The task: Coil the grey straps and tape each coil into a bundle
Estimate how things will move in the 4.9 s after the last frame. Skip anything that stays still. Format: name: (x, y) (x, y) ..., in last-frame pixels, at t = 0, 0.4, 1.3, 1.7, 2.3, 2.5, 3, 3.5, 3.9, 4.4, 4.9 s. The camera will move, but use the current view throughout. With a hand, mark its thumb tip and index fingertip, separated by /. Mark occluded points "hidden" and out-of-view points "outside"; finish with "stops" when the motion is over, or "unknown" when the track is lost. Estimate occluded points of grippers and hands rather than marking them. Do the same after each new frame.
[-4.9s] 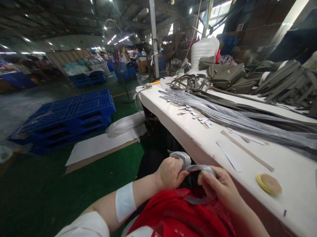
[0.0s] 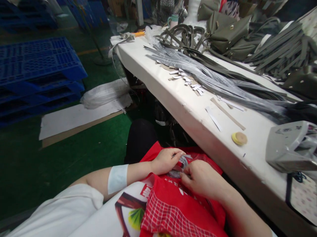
grey plastic-wrapped strap: (178, 167) (179, 167) (180, 171) (180, 167) (183, 168) (183, 168) (188, 161) (193, 154) (195, 154) (191, 149) (191, 146)
white paper strip: (182, 171) (185, 168) (189, 158) (189, 154) (190, 155) (190, 157) (196, 156) (201, 154) (203, 153) (195, 148) (193, 146)
left hand: (184, 153)/(187, 157) (184, 154)/(186, 157) (188, 161)/(186, 163) (186, 156)/(183, 159) (188, 160)/(185, 156) (189, 162)/(186, 156) (197, 153)/(192, 151) (198, 152)/(195, 151) (200, 152)/(197, 153) (195, 148)/(193, 145) (190, 143)/(191, 144)
right hand: (185, 175)/(193, 186) (190, 170)/(195, 180) (190, 150)/(189, 162) (186, 151)/(184, 159) (188, 157)/(187, 162) (186, 158)/(187, 162) (195, 169)/(189, 153) outside/(312, 158) (307, 169)/(299, 174) (207, 153)/(206, 160) (190, 150)/(192, 158)

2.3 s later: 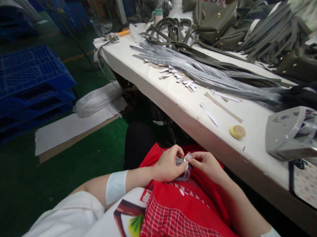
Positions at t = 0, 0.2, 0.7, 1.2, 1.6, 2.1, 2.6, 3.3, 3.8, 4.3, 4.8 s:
grey plastic-wrapped strap: (183, 171) (183, 172) (187, 163) (191, 156) (193, 155) (189, 150) (189, 147) (192, 144) (285, 133) hidden hidden
white paper strip: (187, 159) (187, 160) (190, 159) (191, 156) (192, 155) (188, 151) (187, 149) (193, 148) (287, 132) hidden hidden
left hand: (187, 162)/(183, 158) (187, 164)/(184, 159) (195, 154)/(190, 152) (195, 153)/(193, 152) (197, 153)/(195, 153) (192, 149)/(190, 146) (187, 144)/(188, 145) (191, 151)/(195, 147) (202, 131)/(206, 122) (191, 95)/(188, 88) (189, 99)/(187, 91)
right hand: (186, 159)/(187, 164) (185, 161)/(187, 164) (195, 171)/(187, 155) outside/(312, 145) (308, 157)/(300, 162) (205, 154)/(205, 161) (188, 152)/(191, 159) (193, 152)/(187, 150) (273, 141)/(274, 133) unknown

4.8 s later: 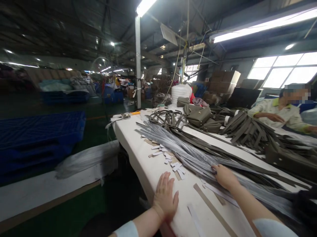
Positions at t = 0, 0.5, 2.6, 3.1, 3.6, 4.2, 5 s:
grey plastic-wrapped strap: (213, 169) (218, 172) outside outside outside outside outside
right hand: (216, 175)/(211, 168) (219, 174)/(218, 174) outside outside outside outside outside

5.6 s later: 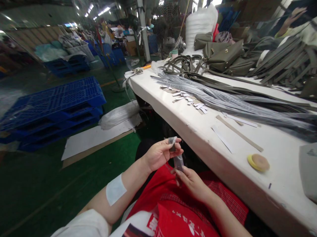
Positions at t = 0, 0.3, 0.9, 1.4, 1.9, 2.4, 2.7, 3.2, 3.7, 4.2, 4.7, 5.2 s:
grey plastic-wrapped strap: (176, 153) (181, 157) (173, 161) (191, 157) (182, 155) (176, 148) (182, 157) (180, 162) (174, 136) (185, 153) (177, 142) (175, 150)
left hand: (174, 144)/(180, 139) (172, 161)/(172, 165) (161, 157)/(166, 161) (185, 160)/(187, 166) (178, 144)/(184, 157) (178, 155)/(179, 152) (177, 151)/(182, 170) (176, 145)/(184, 161) (166, 126)/(176, 130) (182, 146)/(183, 165) (184, 149)/(181, 147) (168, 131)/(177, 148)
right hand: (177, 170)/(172, 174) (199, 158)/(194, 153) (186, 172)/(184, 172) (199, 152)/(200, 162) (187, 159)/(181, 150) (200, 158)/(195, 169) (194, 157)/(189, 140) (179, 165)/(178, 165) (171, 179)/(164, 179) (201, 151)/(199, 139) (189, 166)/(186, 174) (190, 151)/(183, 156)

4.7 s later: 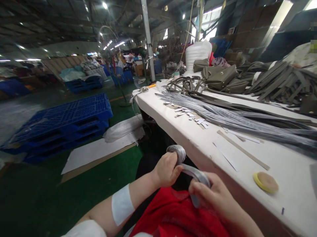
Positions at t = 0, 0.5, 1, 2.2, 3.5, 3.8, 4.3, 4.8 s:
grey plastic-wrapped strap: (178, 157) (177, 165) (179, 159) (189, 183) (191, 211) (187, 215) (185, 218) (186, 220)
white paper strip: (225, 157) (225, 157) (225, 157) (225, 157) (219, 148) (223, 142) (195, 199) (198, 230)
left hand: (185, 164)/(182, 162) (170, 146)/(178, 163) (185, 166)/(180, 166) (190, 173)/(194, 170) (195, 196)/(194, 205) (195, 195)/(192, 202) (191, 197)/(192, 205) (191, 198)/(195, 206)
right hand: (190, 182)/(188, 191) (192, 166)/(185, 172) (194, 176)/(193, 182) (189, 185)/(188, 184) (226, 152)/(226, 157) (230, 151)/(227, 153) (206, 204)/(203, 206) (197, 228)/(201, 236)

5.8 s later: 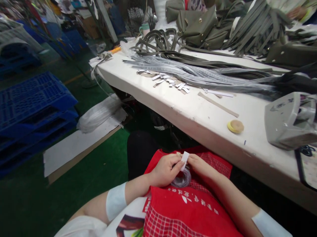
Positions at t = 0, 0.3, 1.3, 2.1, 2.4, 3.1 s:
grey plastic-wrapped strap: (181, 177) (182, 175) (185, 174) (185, 168) (190, 157) (195, 156)
white paper strip: (184, 161) (186, 160) (187, 159) (192, 159) (197, 154) (203, 154)
left hand: (185, 162)/(185, 170) (184, 162)/(186, 167) (188, 164)/(186, 158) (193, 153)/(190, 152) (193, 148)/(190, 145) (197, 149)/(193, 147)
right hand: (181, 153)/(180, 163) (181, 155)/(180, 159) (185, 162)/(189, 163) (193, 170)/(185, 158) (313, 135)/(306, 131) (308, 143)/(300, 150)

